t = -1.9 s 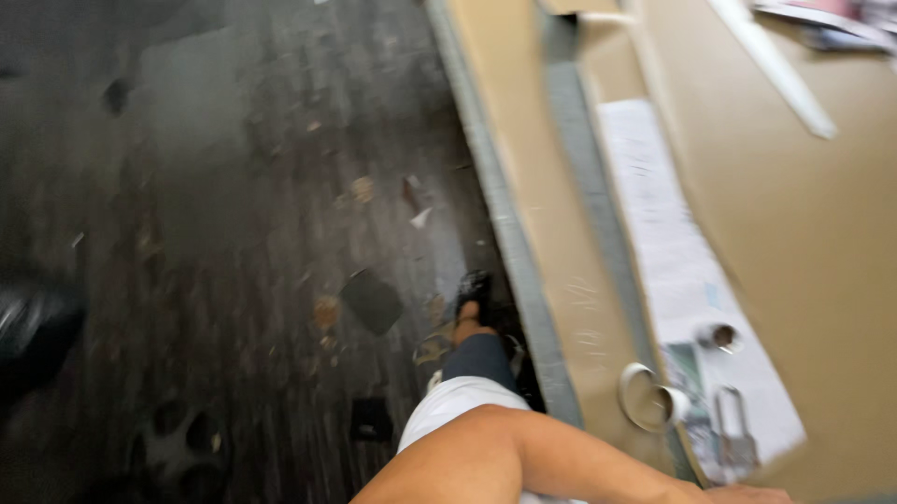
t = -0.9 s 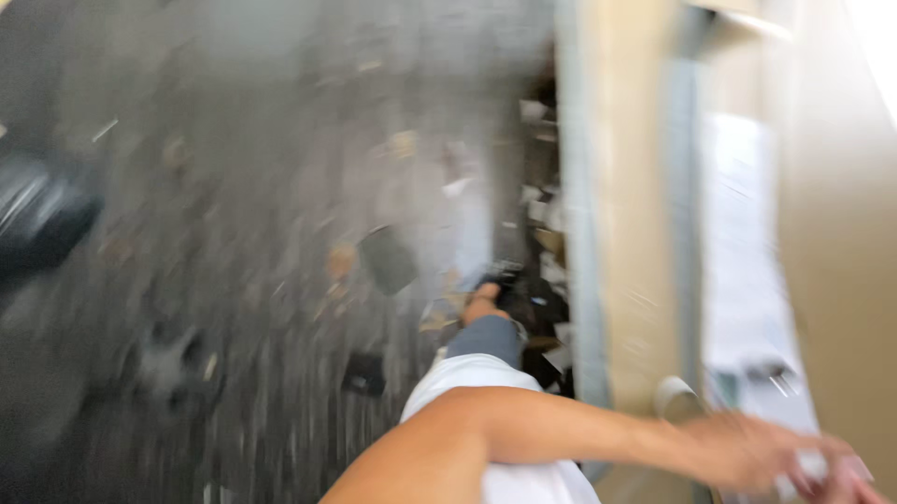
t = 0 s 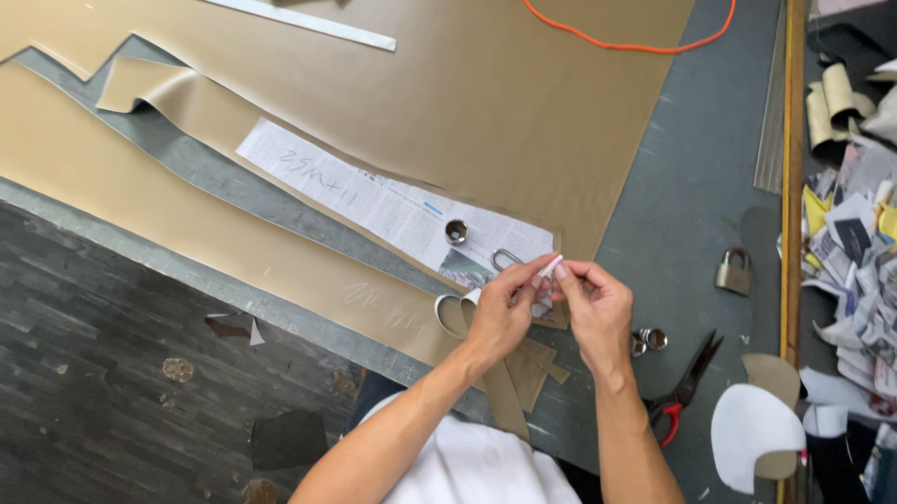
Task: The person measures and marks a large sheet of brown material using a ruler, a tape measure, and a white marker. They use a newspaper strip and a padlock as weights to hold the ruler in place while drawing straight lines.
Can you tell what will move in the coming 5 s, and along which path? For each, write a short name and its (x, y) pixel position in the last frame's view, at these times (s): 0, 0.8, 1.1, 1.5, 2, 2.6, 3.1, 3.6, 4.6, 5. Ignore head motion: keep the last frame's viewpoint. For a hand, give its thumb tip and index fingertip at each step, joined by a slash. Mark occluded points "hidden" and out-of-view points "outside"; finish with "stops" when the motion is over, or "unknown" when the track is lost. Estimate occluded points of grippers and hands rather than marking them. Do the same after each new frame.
white marking pencil: (551, 267) (533, 273) (554, 276) (580, 291) (575, 297) (541, 314) (554, 320) (554, 320) (555, 301) (579, 324)
left hand: (537, 284)/(555, 255) (534, 269)/(540, 263) (548, 280)/(557, 268) (572, 298)/(587, 281) (571, 303)/(587, 288) (548, 286)/(555, 278) (542, 289)/(551, 281) (543, 290)/(549, 279) (539, 292)/(544, 290) (528, 287)/(531, 282)
right hand: (560, 272)/(555, 266) (542, 283)/(545, 279) (560, 287)/(555, 280) (585, 302)/(579, 292) (579, 303)/(578, 300) (539, 379)/(538, 363) (555, 323)/(542, 319) (555, 321)/(539, 319) (563, 318)/(555, 311) (587, 307)/(571, 302)

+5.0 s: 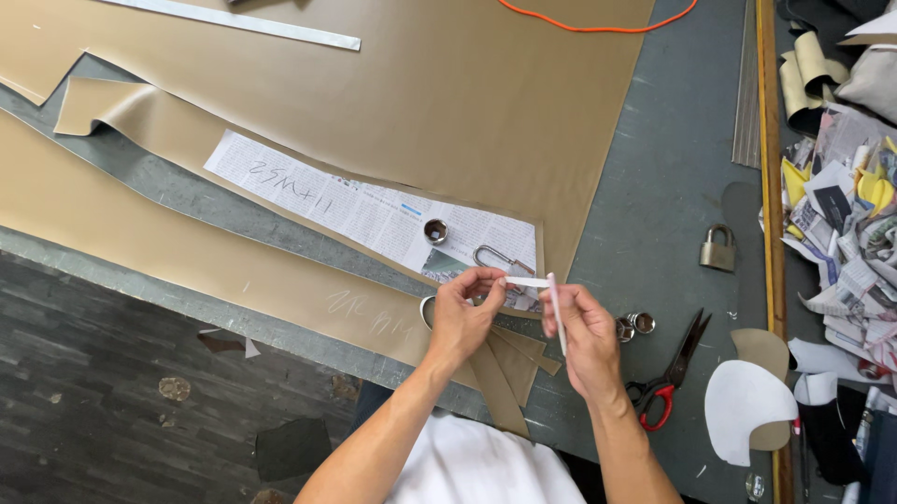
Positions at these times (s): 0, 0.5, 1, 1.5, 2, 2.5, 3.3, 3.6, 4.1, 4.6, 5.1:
white marking pencil: (558, 314) (574, 308) (559, 323) (527, 307) (528, 334) (580, 299) (568, 203) (453, 277) (538, 287) (641, 313) (539, 331)
newspaper pattern strip: (370, 214) (370, 214) (370, 214) (370, 214) (370, 214) (370, 214) (370, 214) (370, 214) (370, 214) (362, 249) (293, 229)
chrome socket: (436, 231) (436, 231) (436, 231) (436, 231) (436, 231) (436, 231) (436, 231) (420, 255) (507, 299) (621, 310) (586, 300)
long-shackle padlock: (505, 262) (505, 262) (505, 262) (505, 262) (505, 262) (505, 262) (505, 262) (505, 262) (518, 274) (628, 291) (630, 297)
thin white paper wrapper strip: (526, 281) (525, 272) (488, 275) (252, 261) (230, 281) stops
left hand: (504, 282)/(508, 277) (476, 278)/(479, 273) (442, 256)/(441, 246) (272, 303)/(260, 282) (481, 332)/(487, 322) (230, 349)/(219, 334) (205, 335)/(183, 320) (186, 230)/(164, 208) (237, 212)/(188, 178) (234, 216)/(209, 193) (175, 173)/(165, 159)
right hand: (563, 297)/(547, 292) (574, 279)/(566, 272) (553, 303)/(540, 313) (541, 319)/(531, 318) (516, 336)/(510, 331) (570, 280)/(557, 262) (565, 220)/(558, 208) (422, 274)/(448, 248) (492, 304)/(520, 294) (596, 313)/(629, 305) (502, 365)/(540, 277)

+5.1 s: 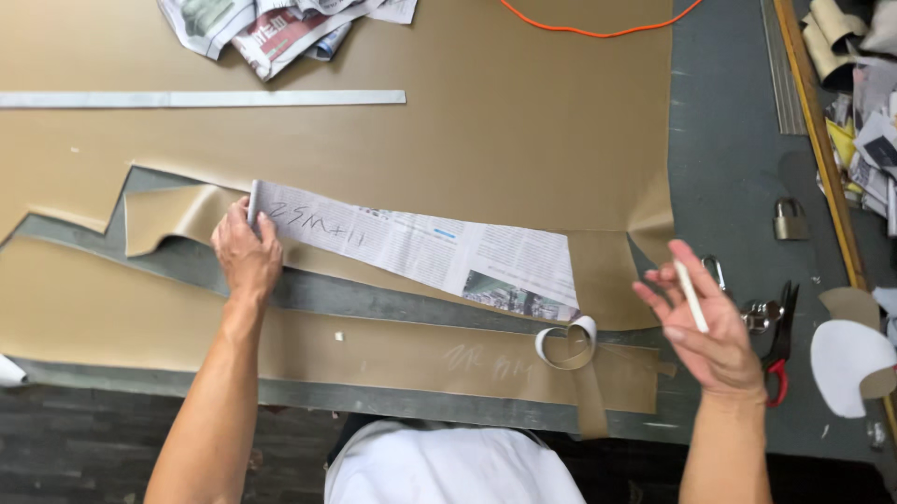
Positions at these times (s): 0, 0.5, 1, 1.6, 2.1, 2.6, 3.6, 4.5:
white marking pencil: (690, 295) (542, 270) (325, 257) (247, 267) (229, 288) (266, 273) (296, 269) (328, 281)
newspaper pattern strip: (418, 249) (374, 256) (84, 127) (158, 155) (153, 165) (155, 169) (148, 162) (141, 161)
chrome socket: (681, 265) (660, 255) stops
tapered brown strip with white backing: (378, 277) (369, 291) (349, 254) stops
left hand: (270, 218)/(256, 206) (201, 261)/(192, 245) (46, 181)/(55, 183) (176, 217)/(184, 220) (174, 223)/(185, 227) (176, 226)/(186, 230) (176, 219)/(185, 223) (173, 218)/(179, 221)
right hand: (668, 330)/(670, 251) (538, 249)/(547, 240) (303, 228)/(303, 221) (229, 258)/(231, 246) (217, 274)/(212, 262) (243, 263)/(246, 257) (276, 257)/(278, 247) (304, 272)/(305, 265)

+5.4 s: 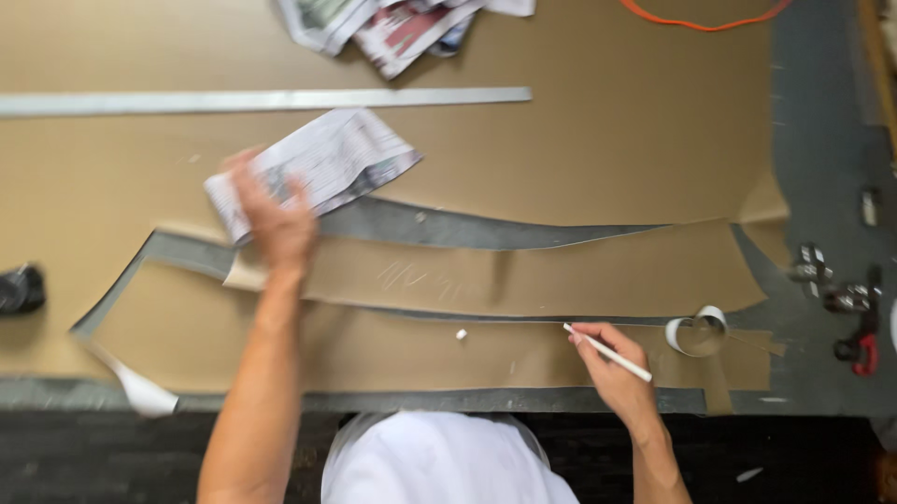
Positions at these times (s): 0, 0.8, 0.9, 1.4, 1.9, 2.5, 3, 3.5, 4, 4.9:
white marking pencil: (608, 353) (816, 474) (854, 475) outside outside outside outside outside outside outside
newspaper pattern strip: (315, 168) (521, 150) (546, 147) (680, 135) outside outside outside outside stops
right hand: (580, 337)/(575, 327) (811, 443)/(795, 420) (845, 442)/(831, 421) outside outside outside outside outside outside outside

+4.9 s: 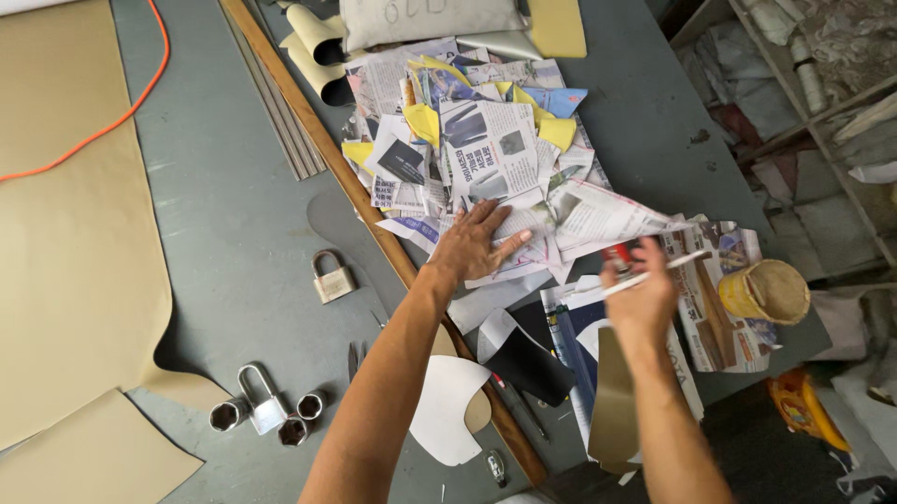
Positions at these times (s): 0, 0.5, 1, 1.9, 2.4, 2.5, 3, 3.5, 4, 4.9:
white marking pencil: (650, 274) (762, 141) (517, 308) outside outside outside outside outside hidden outside
tapered brown strip with white backing: (98, 459) (98, 459) (98, 459) (98, 459) (98, 459) (98, 459) outside outside outside outside
red-handled tool: (622, 256) (691, 105) (504, 194) stops
left hand: (527, 238)/(507, 206) (522, 245)/(504, 197) (341, 386)/(315, 350) outside outside outside outside outside outside outside
right hand: (611, 265)/(642, 237) (702, 136)/(719, 117) (476, 294)/(485, 284) outside outside outside outside outside outside outside/(202, 501)

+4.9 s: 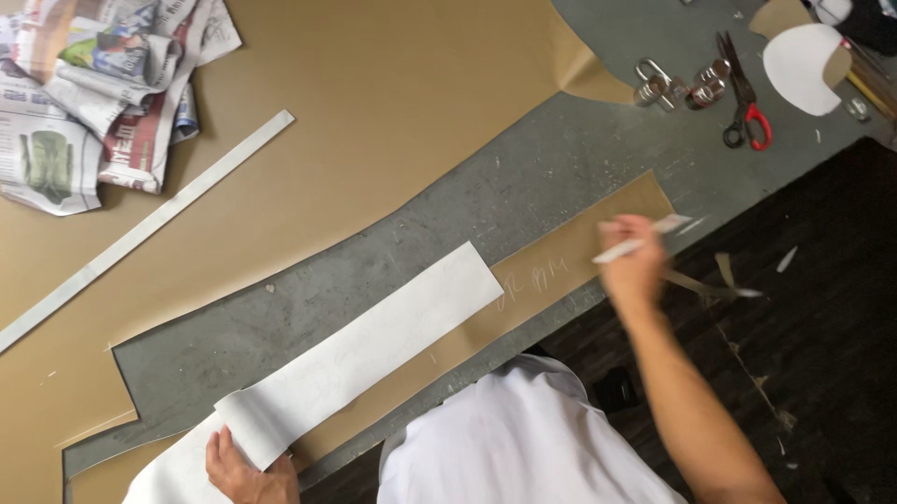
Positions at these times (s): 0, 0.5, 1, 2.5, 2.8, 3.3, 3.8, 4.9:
white marking pencil: (639, 239) (580, 237) (669, 228) (469, 155) hidden hidden hidden (495, 190)
tapered brown strip with white backing: (329, 371) (355, 368) (425, 328) (441, 153) outside hidden hidden hidden
long brown strip with chalk lettering: (406, 381) (406, 381) (406, 381) (420, 316) outside hidden hidden hidden
left hand: (277, 443)/(227, 429) (282, 454)/(234, 433) (284, 454)/(255, 429) (247, 499)/(215, 493) (303, 445)/(264, 449) (315, 412)/(283, 413) (282, 448)/(255, 451) outside
right hand: (601, 234)/(614, 228) (542, 249)/(542, 227) (628, 236)/(652, 212) (399, 223)/(375, 166) outside outside (553, 20)/outside (464, 195)/(472, 153)

